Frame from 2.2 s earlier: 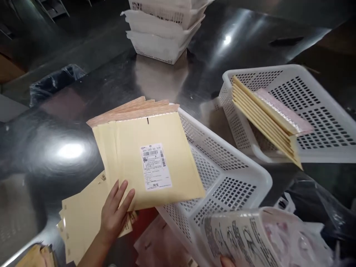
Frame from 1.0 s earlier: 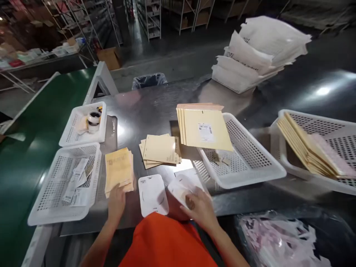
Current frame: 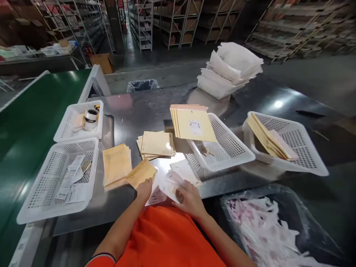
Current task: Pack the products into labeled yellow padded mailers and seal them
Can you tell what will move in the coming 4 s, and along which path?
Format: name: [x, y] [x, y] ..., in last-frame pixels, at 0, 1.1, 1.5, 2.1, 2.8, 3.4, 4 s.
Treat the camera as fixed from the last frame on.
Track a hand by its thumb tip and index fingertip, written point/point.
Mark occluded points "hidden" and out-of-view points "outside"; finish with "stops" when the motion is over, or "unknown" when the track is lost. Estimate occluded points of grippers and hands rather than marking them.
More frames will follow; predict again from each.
bunch of white product packets: [171, 185] [163, 184] hidden hidden hidden hidden hidden
small yellow envelope: [141, 174] [145, 168] [142, 194] [132, 185] [147, 192] [150, 151] [152, 153]
white rounded product packet: [156, 193] [156, 193] [156, 193] [156, 193] [156, 193] [156, 193] [150, 186]
left hand: [151, 185]/[151, 184] [160, 190]/[161, 191] [154, 176]/[156, 178] [172, 198]/[172, 200] [136, 180]/[141, 180] [130, 150]/[125, 145] [142, 191]/[138, 191]
right hand: [174, 203]/[178, 193] [164, 194]/[164, 175] [160, 210]/[146, 182] [161, 202]/[158, 199] [171, 180]/[170, 178] [164, 153]/[166, 151] unknown

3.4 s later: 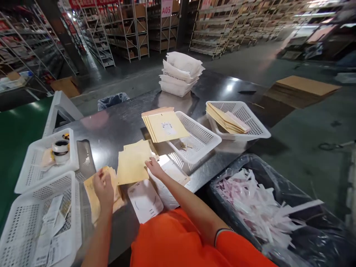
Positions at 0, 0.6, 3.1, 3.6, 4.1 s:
white rounded product packet: [145, 200] [142, 201] [135, 183] [136, 198] [140, 196]
white and peach square packet: [175, 174] hidden hidden [141, 195] [145, 188]
left hand: [108, 173]/[103, 170] [136, 210]/[132, 212] [130, 191]/[137, 186] [133, 198]/[141, 195] [148, 188]/[156, 203]

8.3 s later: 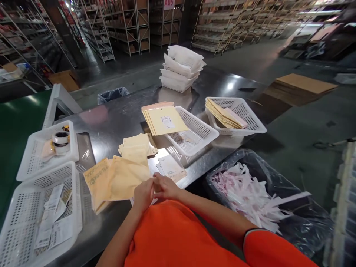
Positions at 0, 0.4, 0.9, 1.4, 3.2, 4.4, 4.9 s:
small yellow envelope: [128, 179] [133, 174] [139, 201] [122, 198] [133, 159] [133, 165] [133, 165]
white rounded product packet: hidden hidden hidden hidden [145, 187] [140, 193] [132, 197]
white and peach square packet: [172, 168] [172, 168] [172, 168] [172, 168] [172, 170] [164, 179] [151, 188]
left hand: [149, 187]/[152, 185] [150, 184]/[152, 183] [144, 177]/[142, 176] [157, 185]/[158, 189] [111, 147]/[109, 148] [137, 201]/[128, 206] [139, 204]/[129, 206]
right hand: [154, 197]/[153, 177] [150, 183]/[151, 170] [158, 212]/[138, 187] [158, 197]/[160, 199] [178, 153]/[177, 155] [173, 171]/[173, 173] [158, 187]/[158, 184]

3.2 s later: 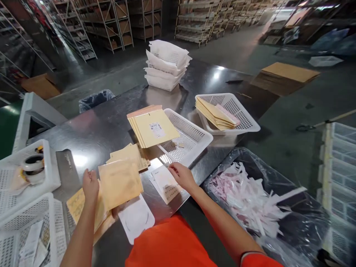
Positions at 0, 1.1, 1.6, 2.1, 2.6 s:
white rounded product packet: [136, 218] [132, 223] [124, 231] outside [116, 259]
white and peach square packet: [167, 183] [160, 193] [147, 205] [151, 203] [138, 224]
left hand: [93, 172]/[91, 171] [132, 227]/[122, 234] [135, 229]/[123, 234] outside/[123, 254] [122, 262]/[124, 239]
right hand: [170, 168]/[170, 170] [168, 188]/[169, 188] [154, 206]/[154, 202] [154, 209]/[156, 199] [138, 221]/[144, 208]

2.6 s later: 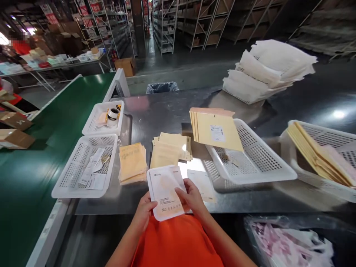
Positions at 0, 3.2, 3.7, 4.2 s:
small yellow envelope: [132, 161] [133, 158] [141, 181] [144, 192]
white rounded product packet: [165, 192] hidden [176, 182] [171, 193]
white and peach square packet: [169, 193] hidden [178, 183] [173, 195]
left hand: [162, 201]/[162, 191] [132, 172]/[133, 172] [161, 185]/[159, 188] [159, 194]/[160, 195]

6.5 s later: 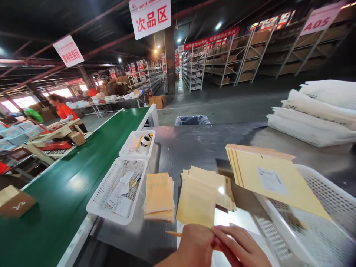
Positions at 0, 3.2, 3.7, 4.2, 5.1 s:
small yellow envelope: [181, 234] [194, 201] stops
white rounded product packet: hidden hidden [208, 221] [203, 238] [224, 240]
white and peach square packet: hidden hidden [212, 222] [206, 241] [226, 242]
right hand: [224, 244]/[213, 228] [313, 234]/[298, 229] [278, 228]/[271, 229] unknown

